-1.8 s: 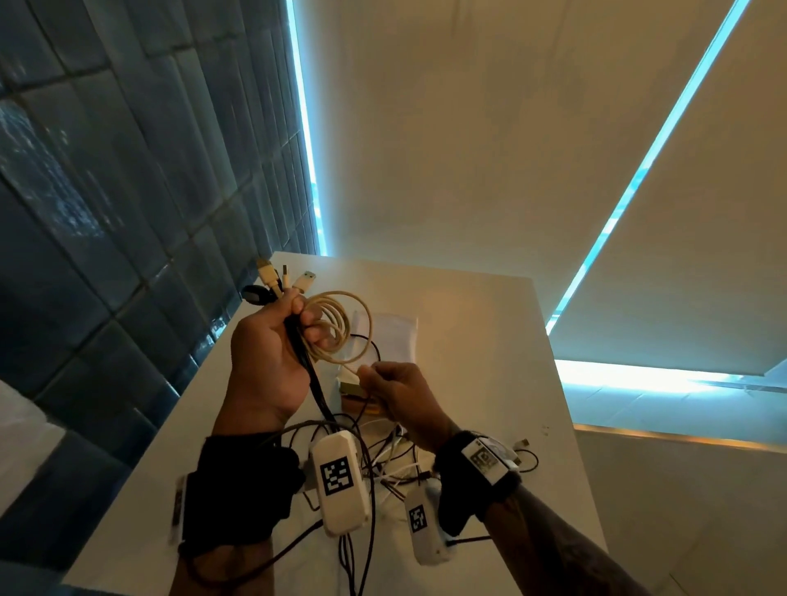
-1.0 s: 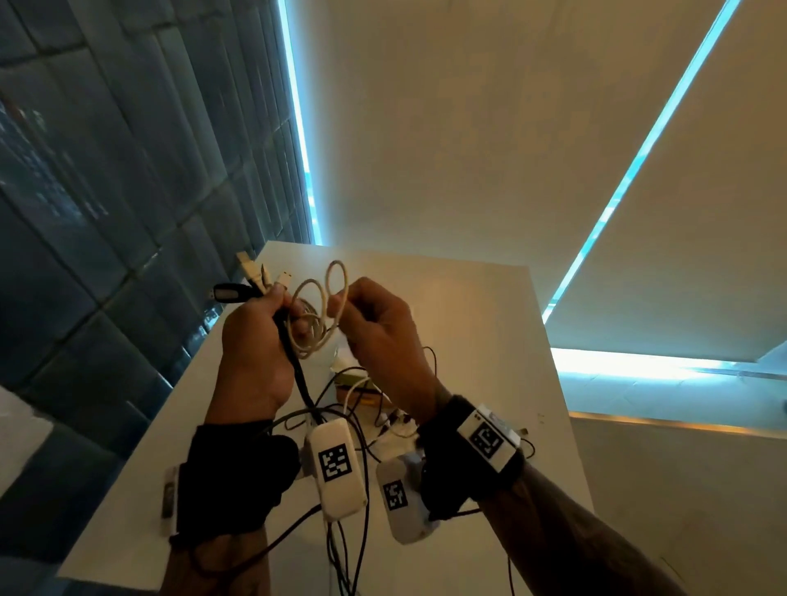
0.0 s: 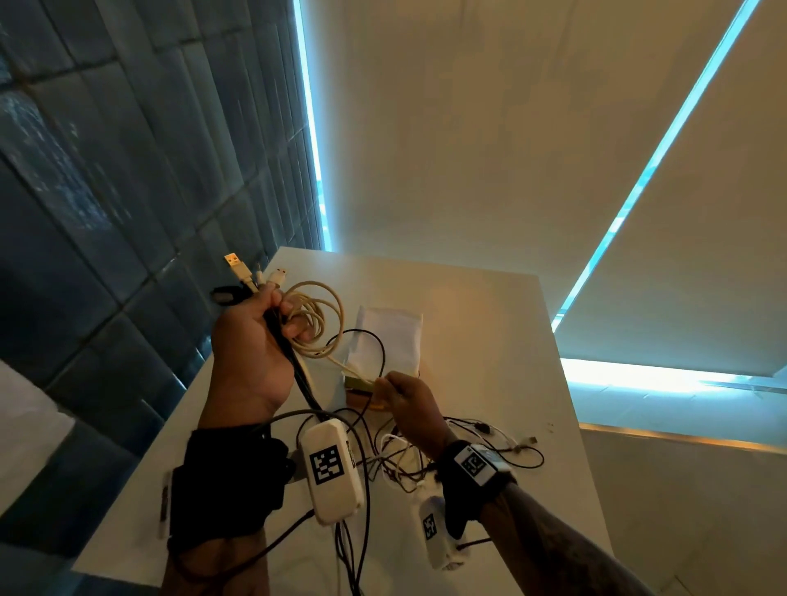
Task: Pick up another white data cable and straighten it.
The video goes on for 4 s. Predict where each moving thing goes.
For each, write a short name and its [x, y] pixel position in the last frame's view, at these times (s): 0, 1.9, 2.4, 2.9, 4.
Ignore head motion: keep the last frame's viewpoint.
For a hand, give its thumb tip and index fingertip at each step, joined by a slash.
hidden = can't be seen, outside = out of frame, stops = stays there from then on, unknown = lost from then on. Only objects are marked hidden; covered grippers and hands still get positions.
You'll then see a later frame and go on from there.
bundle of black and cream USB cables: [278, 324] [215, 313] [359, 306] [375, 328] hidden
left hand: [274, 286]/[276, 302] [212, 265]/[213, 285] [359, 262]/[362, 285] [389, 292]/[409, 318] unknown

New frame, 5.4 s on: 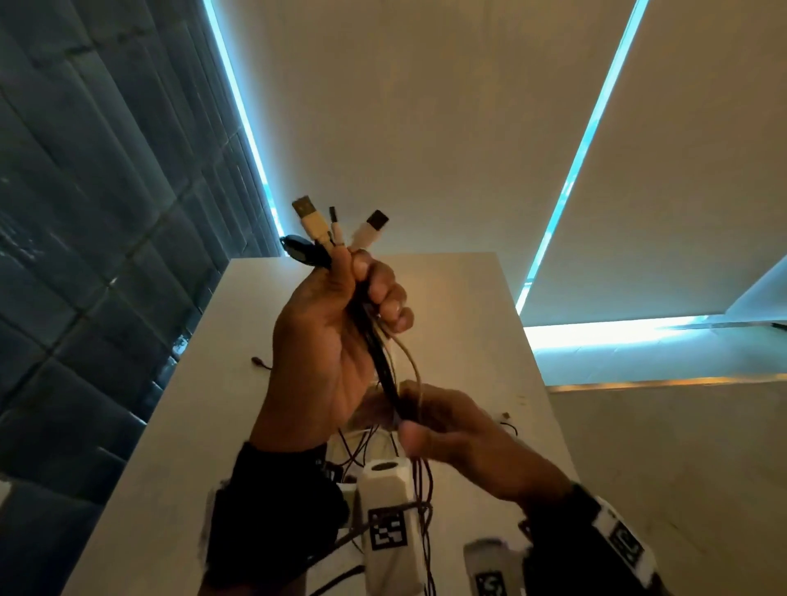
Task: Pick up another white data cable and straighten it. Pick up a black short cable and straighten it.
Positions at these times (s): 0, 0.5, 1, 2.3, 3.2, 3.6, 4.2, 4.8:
bundle of black and cream USB cables: [364, 320] [268, 355] [298, 355] [304, 343] [272, 359] [265, 364] [265, 335] [261, 345]
white data cable: [410, 442] [410, 442] [468, 417] [363, 369] [342, 376] [369, 401] [318, 332] [347, 377]
left hand: [343, 251]/[362, 280] [206, 264]/[210, 284] [257, 257]/[271, 276] [324, 283]/[333, 309] [239, 274]/[261, 311] [231, 281]/[250, 304] [253, 275]/[274, 299] [239, 270]/[255, 298]
right hand: [389, 429]/[366, 411] [583, 508]/[581, 553] [508, 436]/[511, 446] [343, 313]/[333, 324] [347, 370]/[349, 390] [381, 401]/[379, 422] [337, 333]/[333, 347] [361, 380]/[359, 397]

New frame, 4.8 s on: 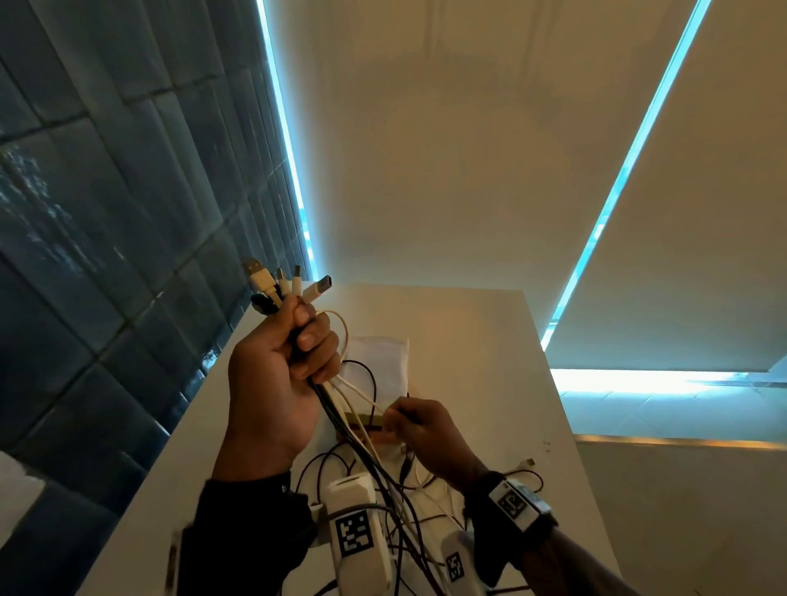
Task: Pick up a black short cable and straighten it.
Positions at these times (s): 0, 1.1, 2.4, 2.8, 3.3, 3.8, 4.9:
bundle of black and cream USB cables: [305, 369] [314, 366] [289, 385] [299, 380] [298, 372] [286, 384] [290, 376]
white data cable: [379, 407] [368, 351] [383, 397] [363, 324] [343, 382] [359, 398] [337, 366]
left hand: [291, 296]/[304, 324] [310, 321]/[327, 331] [266, 307]/[282, 331] [286, 312]/[302, 334] [280, 306]/[297, 331] [261, 302]/[274, 326] [272, 307]/[292, 324]
right hand: [387, 411]/[385, 428] [376, 358]/[372, 368] [404, 406]/[393, 418] [375, 333]/[373, 344] [352, 393]/[351, 414] [378, 408]/[378, 425] [337, 376]/[339, 390]

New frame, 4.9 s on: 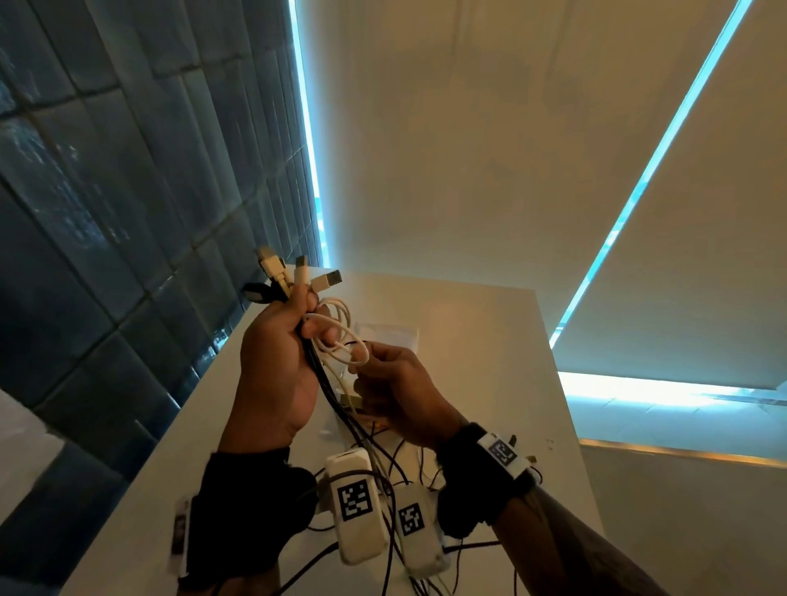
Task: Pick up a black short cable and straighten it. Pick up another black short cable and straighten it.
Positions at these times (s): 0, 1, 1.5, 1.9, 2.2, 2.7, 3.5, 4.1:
bundle of black and cream USB cables: [311, 351] [295, 366] hidden hidden hidden [347, 389] [368, 371] [372, 375]
white data cable: [354, 347] [456, 420] hidden hidden hidden [406, 456] [419, 448] [390, 424]
short black cable: hidden [445, 490] [445, 490] [445, 490] [445, 490] [445, 490] [468, 470] [447, 395]
left hand: [297, 283]/[317, 300] [285, 292]/[301, 307] unknown
right hand: [354, 357]/[355, 370] [603, 485]/[614, 518] unknown

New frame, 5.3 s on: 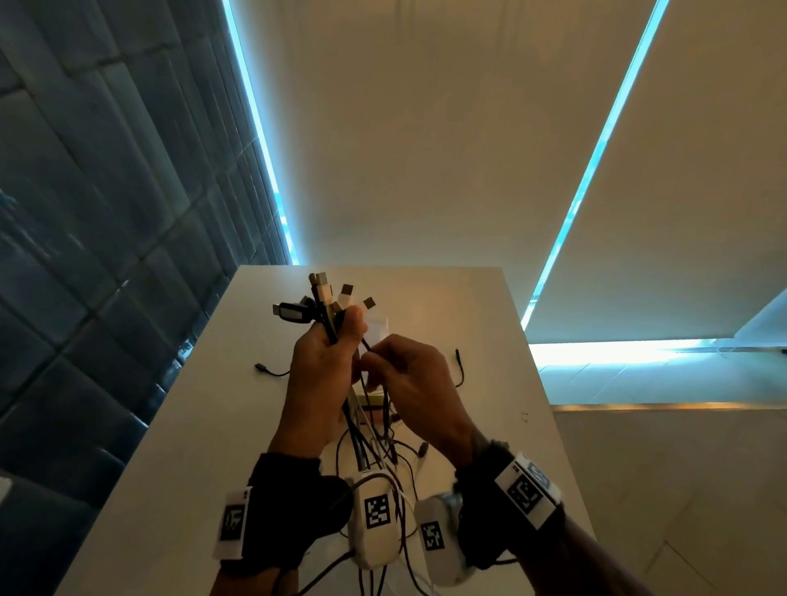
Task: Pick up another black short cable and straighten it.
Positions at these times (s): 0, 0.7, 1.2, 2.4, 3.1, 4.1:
bundle of black and cream USB cables: [347, 375] [320, 354] [307, 360] [295, 363] [271, 369] [276, 366]
white data cable: [365, 428] [354, 396] [338, 410] [335, 411] [308, 417] [316, 410]
short black cable: [375, 362] [360, 354] [363, 394] [355, 375] [361, 379] [338, 376]
left hand: [355, 309]/[368, 324] [304, 289]/[328, 288] [279, 294]/[301, 316] [264, 291]/[288, 318] [249, 292]/[262, 328] [244, 285]/[266, 318]
right hand: [365, 356]/[358, 363] [370, 360]/[368, 384] [369, 394]/[373, 416] [365, 377]/[361, 396] [380, 387]/[375, 401] [348, 377]/[350, 403]

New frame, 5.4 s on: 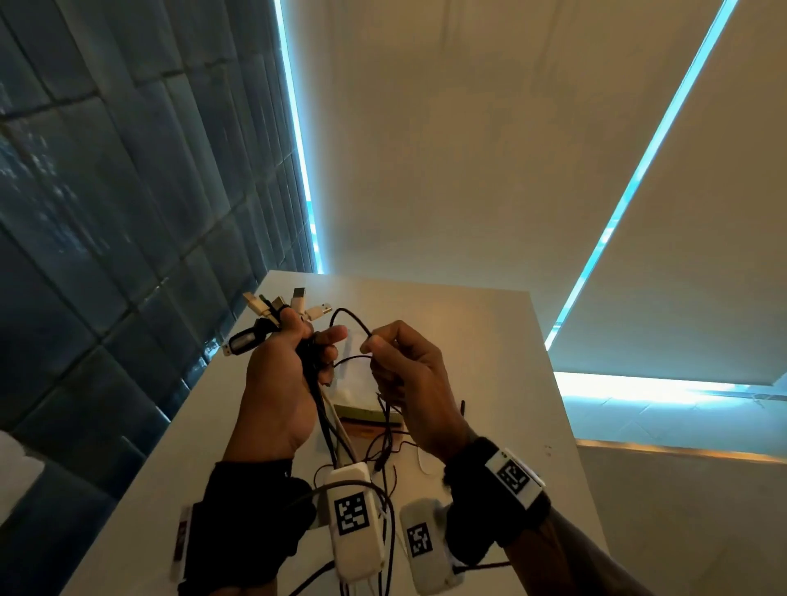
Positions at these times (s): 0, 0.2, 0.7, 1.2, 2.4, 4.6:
bundle of black and cream USB cables: [311, 371] [313, 366] [316, 363] [303, 362] [307, 359] [342, 399]
white data cable: [337, 424] [343, 416] [348, 410] [337, 413] [339, 409] [422, 442]
short black cable: [359, 323] [341, 358] [364, 387] [376, 396] [350, 374] [409, 442]
left hand: [291, 310]/[313, 331] [291, 302]/[322, 319] [295, 286]/[314, 318] [286, 288]/[302, 315] [285, 289]/[306, 316] [292, 286]/[315, 324]
right hand: [374, 341]/[368, 354] [355, 365]/[354, 378] [382, 398]/[375, 410] [401, 403]/[396, 417] [364, 381]/[357, 398] [489, 460]/[487, 514]

